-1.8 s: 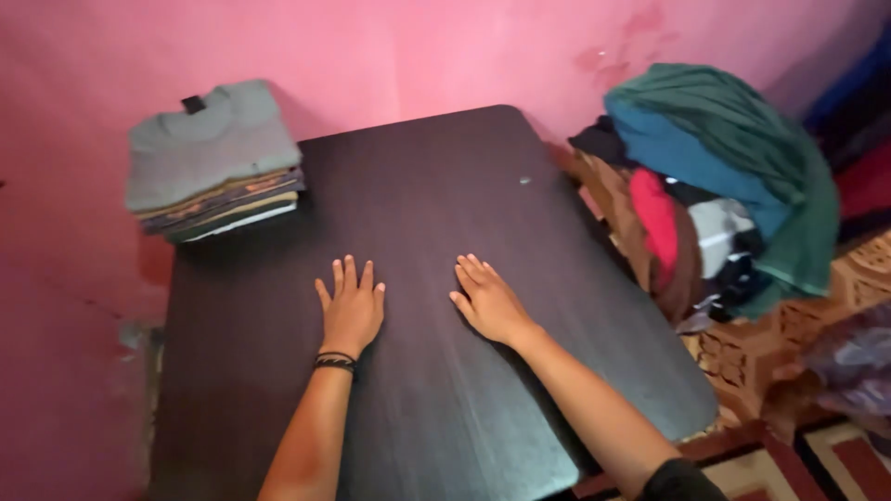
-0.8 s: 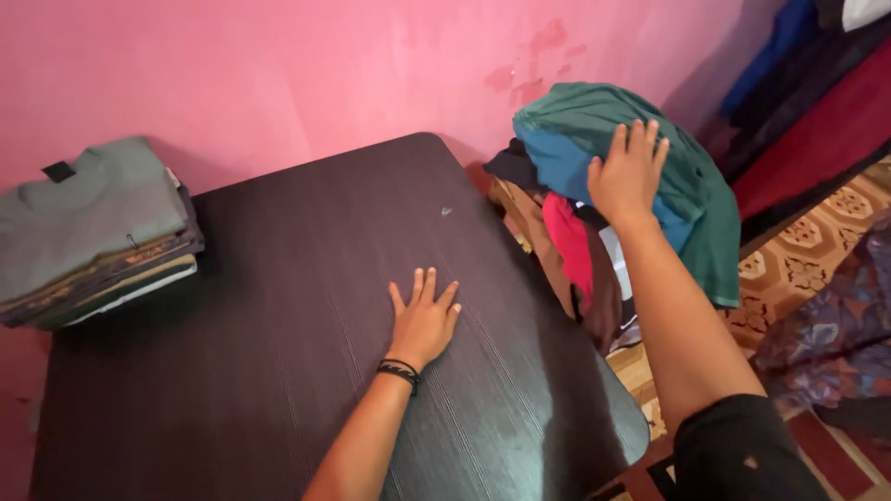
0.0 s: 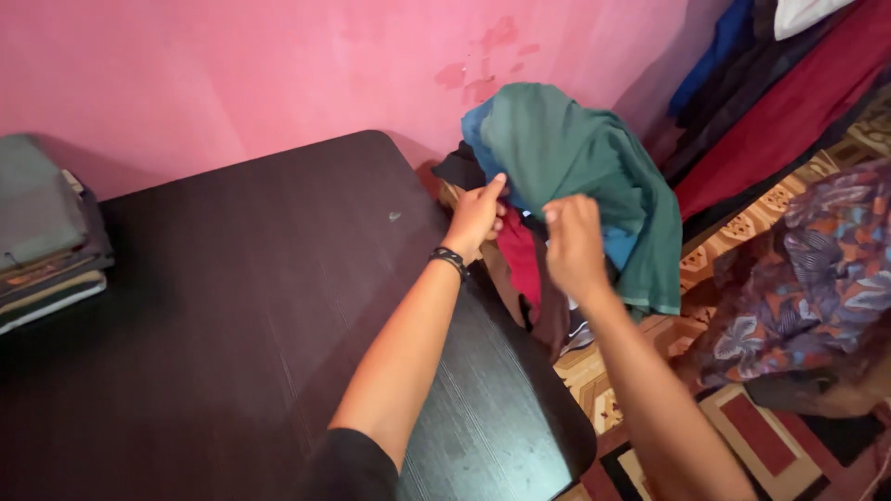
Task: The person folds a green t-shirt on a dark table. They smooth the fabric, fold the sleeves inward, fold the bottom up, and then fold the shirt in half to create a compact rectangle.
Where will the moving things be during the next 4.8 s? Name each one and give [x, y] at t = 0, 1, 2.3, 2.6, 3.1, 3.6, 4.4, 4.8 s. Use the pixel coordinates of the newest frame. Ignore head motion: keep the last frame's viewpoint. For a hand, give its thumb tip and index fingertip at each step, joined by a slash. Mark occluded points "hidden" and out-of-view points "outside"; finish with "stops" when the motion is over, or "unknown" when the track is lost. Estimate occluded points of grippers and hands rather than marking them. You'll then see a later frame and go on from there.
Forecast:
green t-shirt: [588, 167] [332, 353] [229, 489] [257, 465] outside [202, 499] outside outside
left hand: [503, 177]/[507, 193] [226, 369]/[198, 357] [158, 444]/[96, 408] [158, 460]/[118, 414] [57, 442]/[107, 417] [54, 476]/[39, 457] [117, 473]/[114, 478] [165, 494]/[150, 459]
right hand: [551, 211]/[545, 217] [368, 360]/[378, 327] [339, 345]/[325, 314] [362, 319]/[364, 296] [318, 419]/[288, 382] [349, 341]/[319, 319] [335, 432]/[342, 397] [353, 394]/[349, 391]

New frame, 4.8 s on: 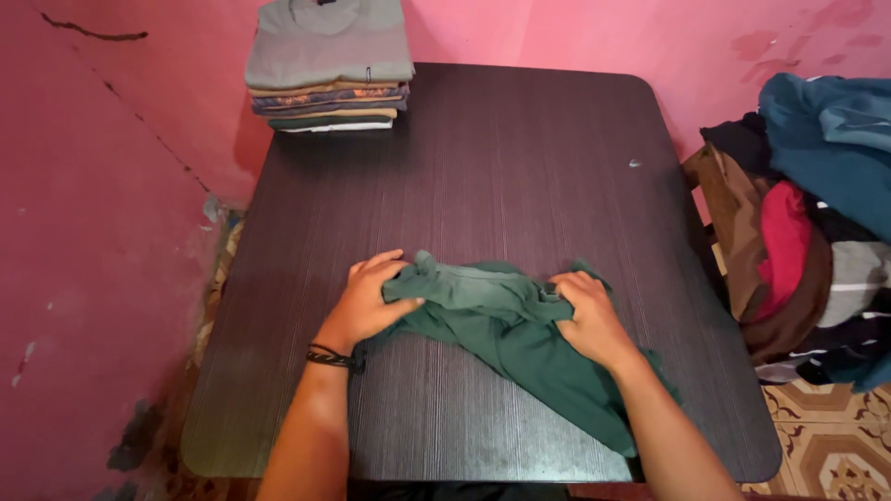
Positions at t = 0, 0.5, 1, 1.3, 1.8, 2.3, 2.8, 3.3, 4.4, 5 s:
green t-shirt: [508, 331] [513, 327] [518, 319] [532, 307] [528, 319] [520, 276] [490, 230] [535, 285] [480, 274] [487, 319]
left hand: [416, 302]/[412, 273] [403, 290]/[402, 282] [404, 287]/[395, 260] [376, 258]/[353, 227] [405, 282]/[383, 286] [466, 280]/[439, 263] [403, 254]/[389, 243] [407, 315]/[405, 327] [430, 376]/[428, 304] [367, 238]/[338, 208]
right hand: [554, 311]/[557, 306] [564, 303]/[567, 298] [568, 287]/[581, 279] [591, 288]/[612, 284] [490, 299]/[483, 226] [480, 214]/[474, 163] [596, 181]/[606, 148] [646, 207]/[628, 164] [615, 348]/[602, 302] [571, 189]/[590, 170]

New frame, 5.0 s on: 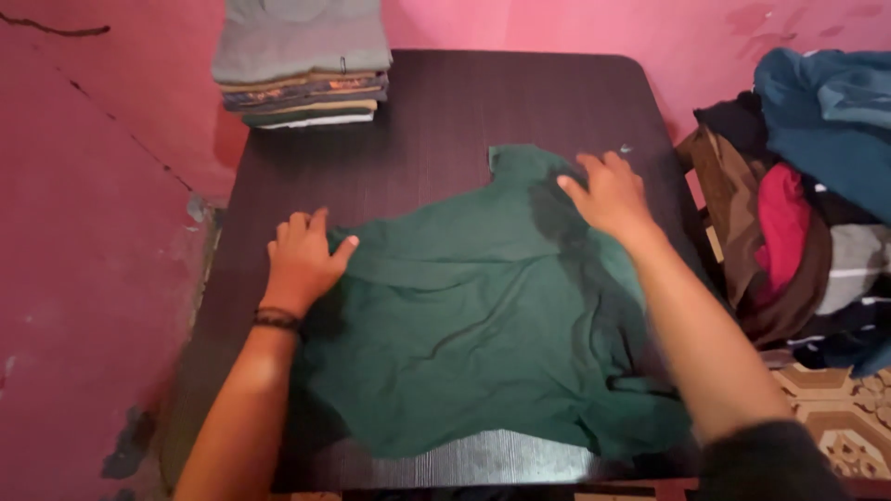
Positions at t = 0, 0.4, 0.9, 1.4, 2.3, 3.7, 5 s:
left hand: [354, 242]/[322, 213] [344, 234]/[331, 240] [315, 237]/[297, 242] [331, 239]/[316, 220] [519, 180]/[531, 167] [476, 165]/[475, 137] [477, 149]/[492, 141]
right hand: [563, 182]/[581, 162] [550, 169]/[562, 166] [563, 169]/[549, 122] [551, 153]/[569, 169] [557, 196]/[560, 163] [527, 204]/[549, 171] [565, 177]/[563, 162]

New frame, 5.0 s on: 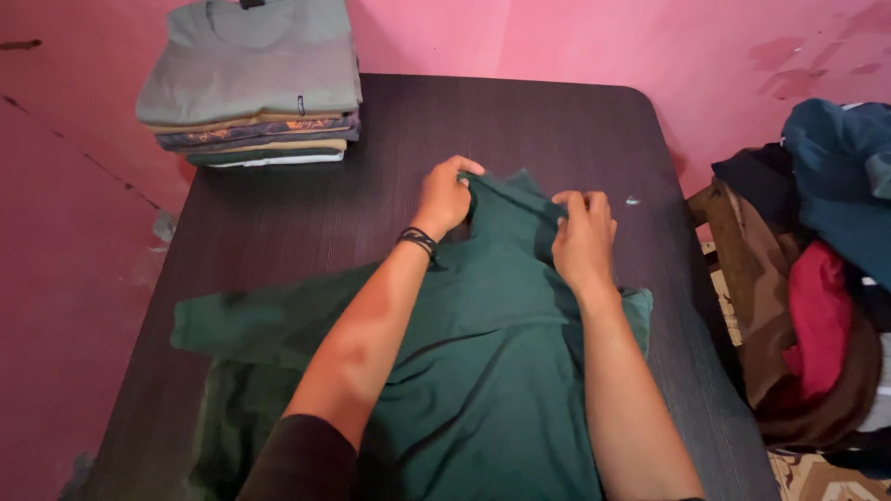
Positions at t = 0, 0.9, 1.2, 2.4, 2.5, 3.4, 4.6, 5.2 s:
green t-shirt: [452, 369] [450, 372] [452, 370] [434, 412] [430, 410] [429, 385] [438, 370] [419, 332]
left hand: [463, 178]/[480, 169] [477, 213]/[482, 193] [496, 202]/[479, 198] [427, 372]/[403, 299] [396, 350]/[369, 287] [272, 237]/[250, 233] [355, 327]/[336, 280] [345, 235]/[328, 206]
right hand: [564, 221]/[561, 204] [535, 270]/[551, 227] [543, 229]/[561, 224] [492, 321]/[503, 226] [503, 328]/[515, 231] [506, 230]/[513, 203] [554, 272]/[565, 250] [510, 199]/[518, 175]

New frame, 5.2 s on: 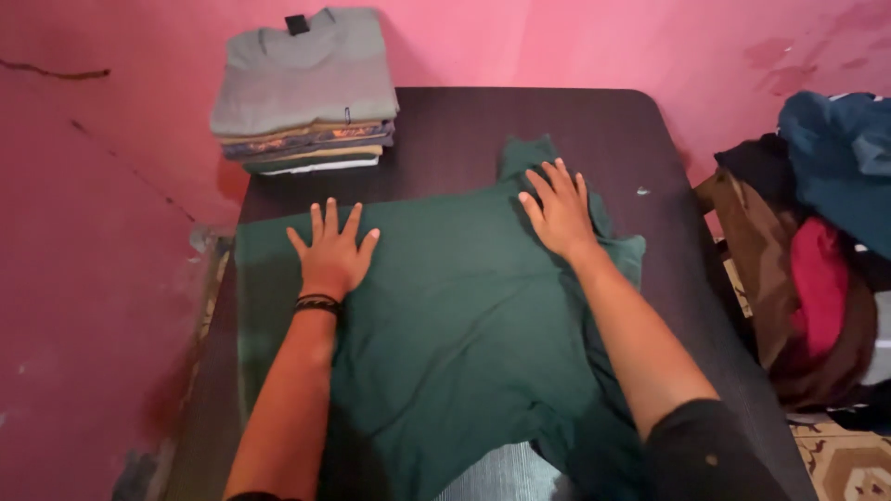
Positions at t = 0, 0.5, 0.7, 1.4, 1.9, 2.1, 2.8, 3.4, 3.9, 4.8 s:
green t-shirt: [445, 320] [434, 308] [443, 327] [448, 315] [447, 302] [445, 304] [442, 327] [445, 327] [447, 318] [438, 308]
left hand: [375, 233]/[357, 208] [451, 390]/[439, 326] [445, 445]/[437, 367] [407, 248]/[386, 219] [392, 241]/[366, 212] [428, 284]/[409, 241] [474, 434]/[483, 335] [553, 220]/[554, 195] [541, 176]/[509, 149] [522, 418]/[526, 345]
right hand: [525, 194]/[530, 173] [592, 303]/[621, 315] [626, 326]/[647, 332] [618, 249]/[636, 249] [614, 224]/[642, 207] [614, 317]/[651, 329] [636, 427]/[642, 398] [626, 350]/[645, 347] [594, 349]/[601, 314] [631, 349]/[648, 333]

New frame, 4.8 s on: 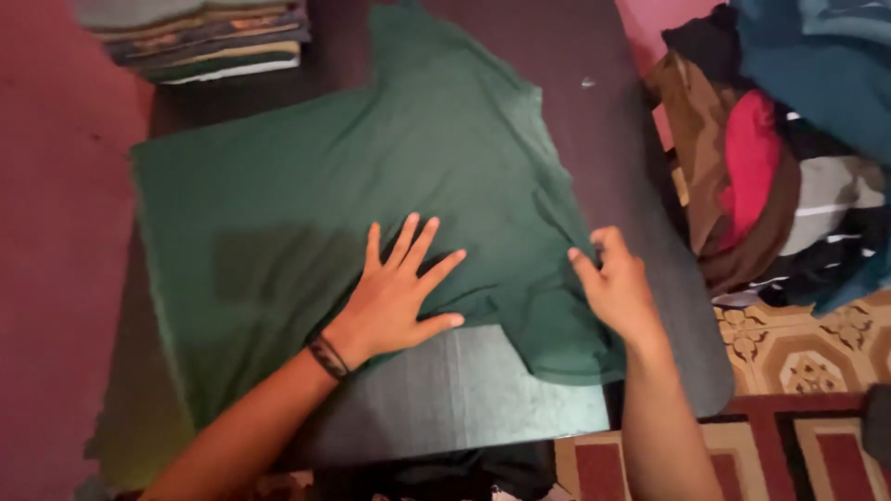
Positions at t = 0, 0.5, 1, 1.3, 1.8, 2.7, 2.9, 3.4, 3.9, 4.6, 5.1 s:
green t-shirt: [376, 223] [361, 214] [358, 229] [364, 225] [348, 220] [346, 225] [359, 246] [380, 240] [386, 232] [387, 236] [376, 238]
left hand: [460, 322]/[463, 252] [425, 347]/[427, 292] [413, 320]/[424, 299] [388, 330]/[386, 337] [343, 342]/[339, 337] [301, 353]/[299, 343] [305, 399]/[285, 406] [265, 315]/[236, 275] [260, 328]/[226, 262] [305, 287]/[280, 238] [298, 273]/[276, 221]
right hand: [574, 255]/[591, 239] [568, 369]/[609, 304] [678, 268]/[672, 230] [705, 250]/[677, 228] [718, 250]/[696, 228] [709, 241]/[693, 221] [688, 352]/[639, 338] [583, 219]/[602, 212] [594, 170]/[613, 182] [587, 166]/[601, 160] [528, 198]/[548, 179]

